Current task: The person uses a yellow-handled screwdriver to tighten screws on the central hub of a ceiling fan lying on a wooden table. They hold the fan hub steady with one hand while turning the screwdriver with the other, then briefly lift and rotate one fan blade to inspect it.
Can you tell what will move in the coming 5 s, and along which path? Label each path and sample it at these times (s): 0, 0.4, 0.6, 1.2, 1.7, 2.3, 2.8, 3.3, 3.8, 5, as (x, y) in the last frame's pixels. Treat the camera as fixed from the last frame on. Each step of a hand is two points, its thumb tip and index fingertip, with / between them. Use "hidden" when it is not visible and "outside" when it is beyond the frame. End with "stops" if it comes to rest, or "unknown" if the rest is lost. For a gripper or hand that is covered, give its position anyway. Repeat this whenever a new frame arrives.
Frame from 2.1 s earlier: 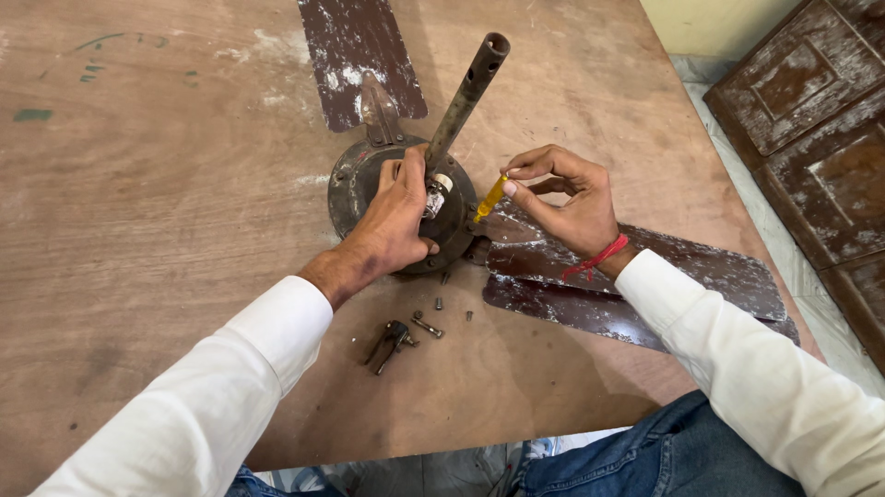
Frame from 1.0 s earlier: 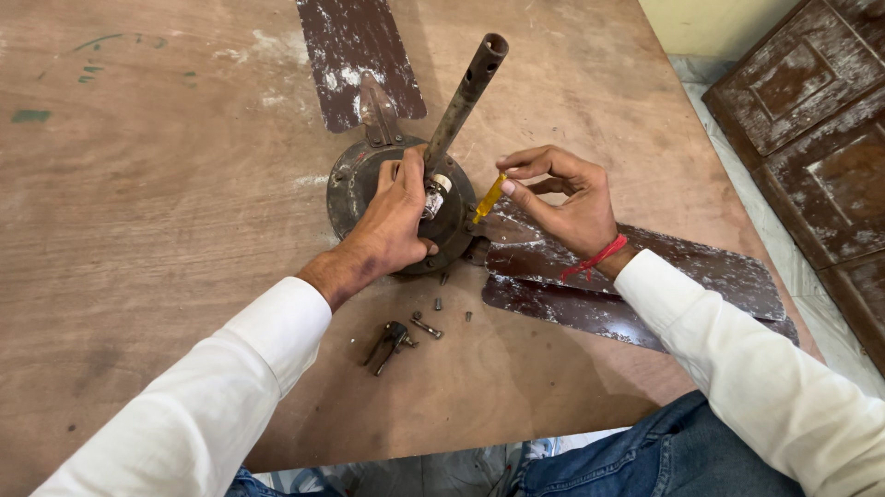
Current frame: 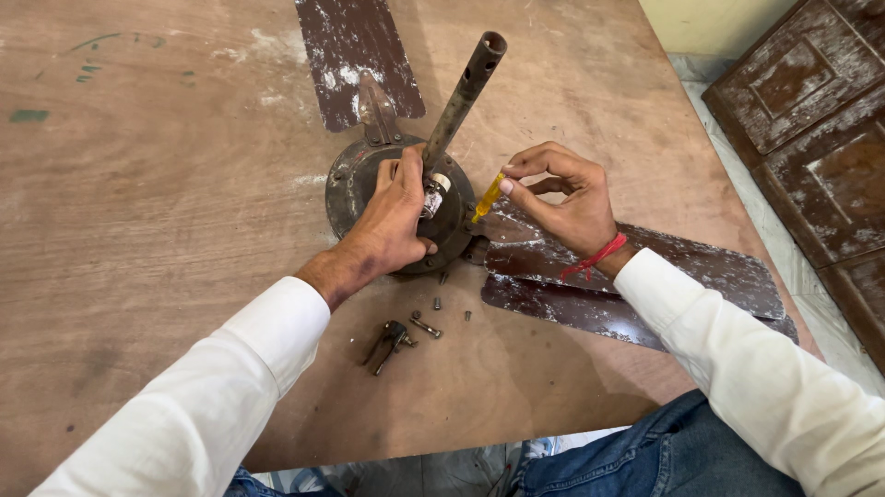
right hand: (506, 186)/(508, 178) (506, 185)/(509, 174) (506, 187)/(507, 175) (507, 185)/(510, 178) (507, 185)/(509, 181) (509, 187)/(511, 180) (507, 187)/(510, 178) (505, 185)/(511, 178) (505, 187)/(511, 177) (498, 185)/(493, 167)

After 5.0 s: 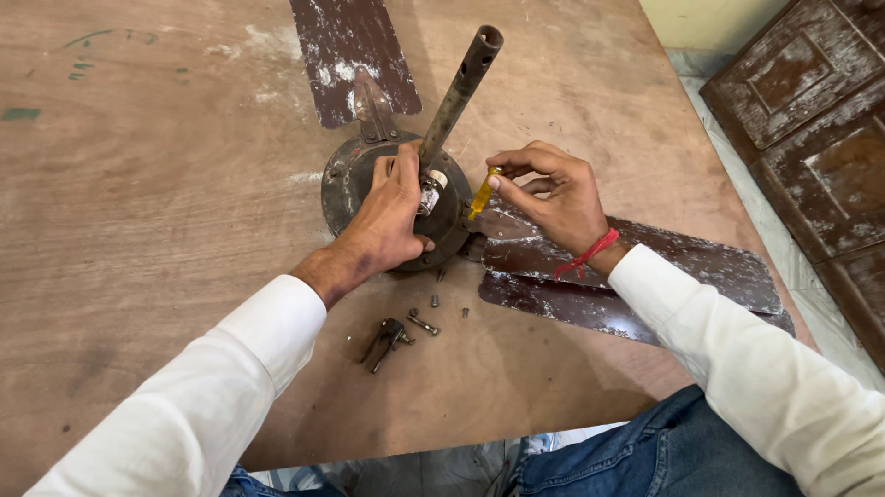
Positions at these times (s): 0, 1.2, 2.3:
yellow-handled screwdriver: (483, 195) (533, 152) hidden
ceiling fan with downrod: (397, 202) (400, 198) (413, 189)
left hand: (431, 249)/(423, 148) (438, 236)/(408, 138) (450, 209)/(392, 116)
right hand: (494, 182)/(489, 163) (564, 122)/(563, 110) (499, 271)/(497, 237)

